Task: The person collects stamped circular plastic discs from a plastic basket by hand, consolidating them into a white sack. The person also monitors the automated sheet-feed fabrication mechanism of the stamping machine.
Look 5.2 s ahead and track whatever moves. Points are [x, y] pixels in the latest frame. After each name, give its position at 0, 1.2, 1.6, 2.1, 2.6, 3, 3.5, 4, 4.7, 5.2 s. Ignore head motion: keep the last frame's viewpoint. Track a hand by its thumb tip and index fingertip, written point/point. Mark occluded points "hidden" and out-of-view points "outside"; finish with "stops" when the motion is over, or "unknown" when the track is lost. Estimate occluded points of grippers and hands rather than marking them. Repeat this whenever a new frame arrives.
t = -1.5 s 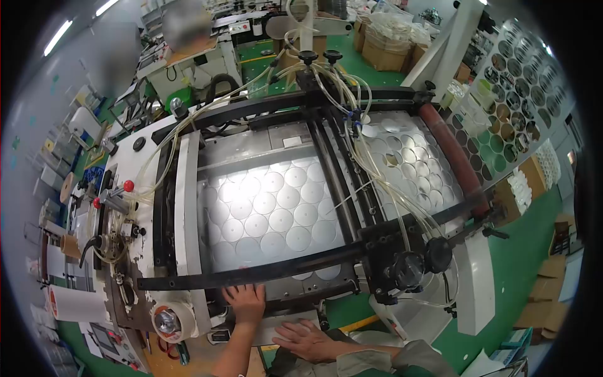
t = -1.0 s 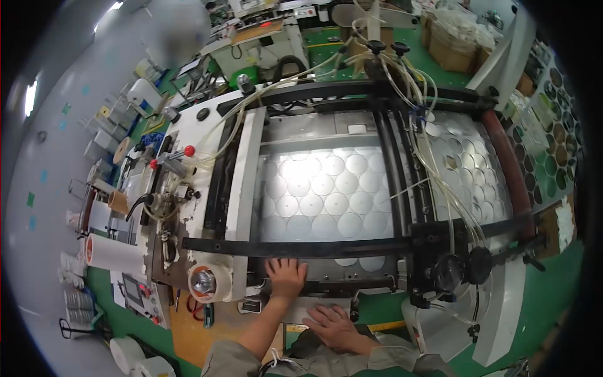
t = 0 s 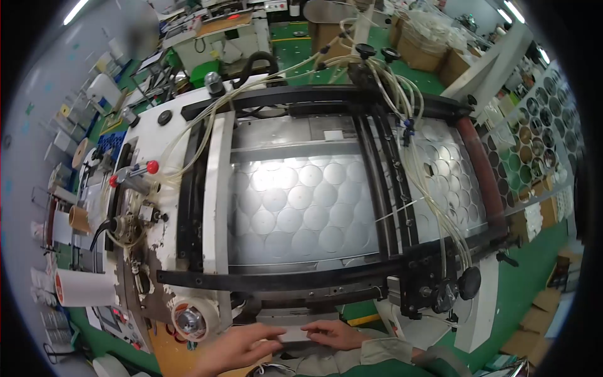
left hand: [280, 345]/[281, 329] [341, 157]/[346, 151] [333, 163]/[336, 152] [395, 206]/[397, 185] [352, 356]/[357, 349] [346, 279]/[347, 264] [292, 204]/[293, 192] [257, 210]/[254, 196] [225, 237]/[217, 224] [365, 327]/[364, 314]
right hand: [311, 337]/[302, 330] [378, 301]/[375, 296] [375, 297]/[373, 292] [390, 289]/[387, 286] [377, 312]/[375, 311] [381, 265]/[380, 263] [374, 211]/[370, 209] [368, 195]/[364, 193] [374, 216]/[373, 214] [354, 270]/[354, 266]

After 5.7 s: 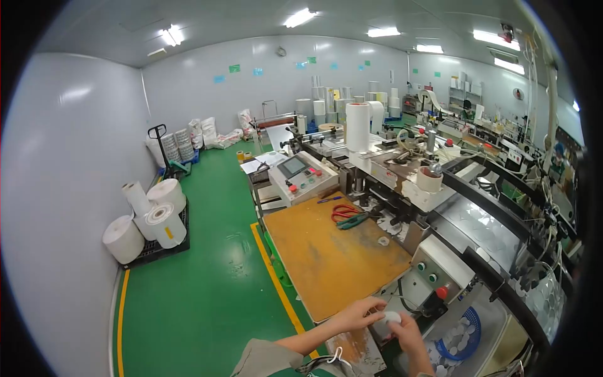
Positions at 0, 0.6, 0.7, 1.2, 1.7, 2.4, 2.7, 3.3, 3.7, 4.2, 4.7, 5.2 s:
white circular plastic disc: [392, 319] [375, 301] [377, 300] [374, 301] [329, 261] [329, 261] [329, 261] [329, 261] hidden hidden hidden hidden
left hand: [382, 316]/[386, 304] [363, 299]/[370, 287] [366, 297]/[373, 287] [367, 292]/[372, 284] [370, 249]/[372, 239] [418, 268]/[421, 263] [416, 265]/[419, 262] [456, 240]/[462, 227] [456, 241]/[457, 229] [454, 242]/[455, 227] [458, 238]/[460, 222] [458, 239]/[459, 225]
right hand: [388, 323]/[386, 320] [384, 302]/[382, 290] [388, 299]/[385, 289] [385, 296]/[385, 292] [434, 281]/[449, 256] [435, 282]/[447, 257] [433, 280]/[445, 256] [435, 277]/[448, 255] [438, 278]/[451, 257] [438, 273]/[450, 255] [443, 266]/[450, 251] [438, 267]/[451, 247]

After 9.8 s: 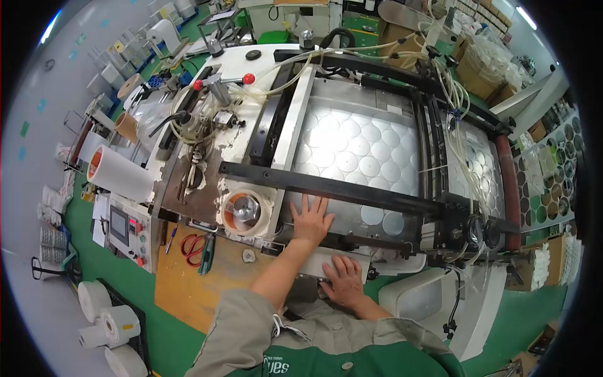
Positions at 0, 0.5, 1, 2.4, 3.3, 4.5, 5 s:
right hand: [325, 285]/[325, 265] [325, 285]/[325, 265] [328, 283]/[326, 264] [329, 272]/[326, 263] [327, 284]/[325, 267] stops

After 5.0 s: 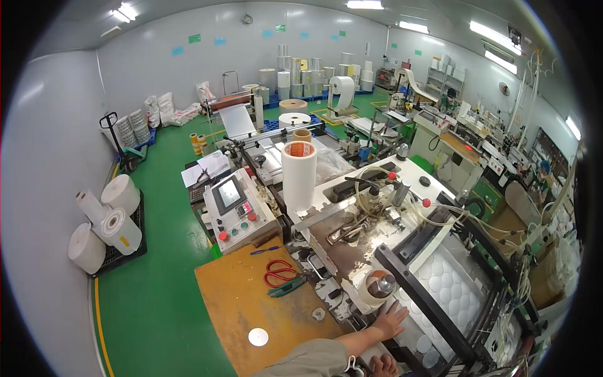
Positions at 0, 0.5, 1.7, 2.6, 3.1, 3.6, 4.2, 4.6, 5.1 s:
right hand: [361, 371]/[374, 357] [361, 371]/[373, 357] [360, 370]/[374, 356] [369, 369]/[380, 357] stops

